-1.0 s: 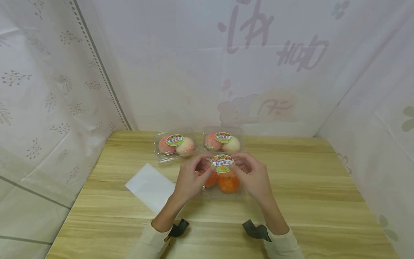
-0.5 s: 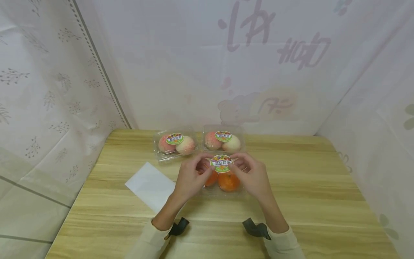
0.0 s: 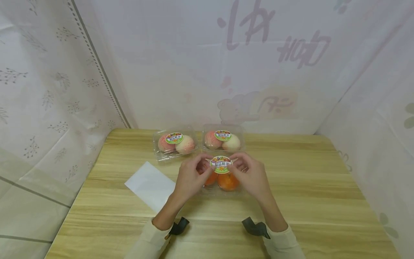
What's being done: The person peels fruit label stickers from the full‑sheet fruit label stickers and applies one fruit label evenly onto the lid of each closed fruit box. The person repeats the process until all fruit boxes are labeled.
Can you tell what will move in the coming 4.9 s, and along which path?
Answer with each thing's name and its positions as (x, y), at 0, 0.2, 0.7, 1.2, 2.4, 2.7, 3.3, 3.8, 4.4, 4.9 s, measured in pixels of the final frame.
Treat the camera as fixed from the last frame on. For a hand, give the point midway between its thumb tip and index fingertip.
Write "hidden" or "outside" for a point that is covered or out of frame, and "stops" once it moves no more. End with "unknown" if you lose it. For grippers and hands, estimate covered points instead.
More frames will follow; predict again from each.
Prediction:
left hand: (220, 164) (220, 165) (220, 167) (219, 168) (220, 171) stops
right hand: (236, 164) (236, 165) (235, 167) (234, 168) (234, 170) (234, 170) (233, 171) (230, 173) stops

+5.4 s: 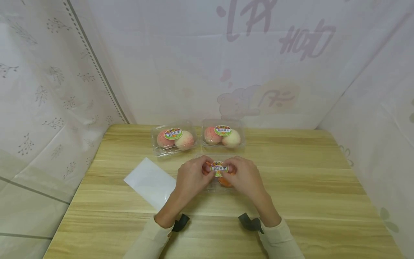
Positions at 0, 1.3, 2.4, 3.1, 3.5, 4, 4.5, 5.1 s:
left hand: (220, 169) (219, 168) (219, 169) (205, 159) (206, 159) (203, 162) (204, 165) (206, 169)
right hand: (231, 170) (235, 170) (232, 169) (254, 160) (254, 161) (251, 164) (248, 167) (247, 171)

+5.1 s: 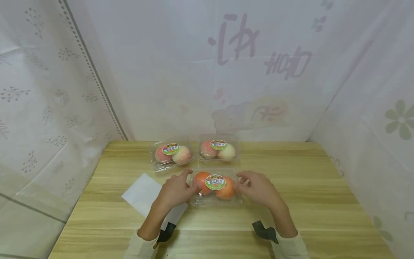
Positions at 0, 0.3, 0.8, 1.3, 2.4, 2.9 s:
oval fruit label sticker: (215, 182) (218, 183) (236, 183) (261, 184) (274, 170) (275, 162)
clear plastic box of oranges: (215, 187) (218, 187) (235, 186) (258, 187) (272, 174) (273, 166)
left hand: (203, 180) (205, 181) (225, 184) (251, 192) (262, 173) (263, 165)
right hand: (242, 182) (244, 182) (262, 184) (286, 186) (297, 184) (297, 176)

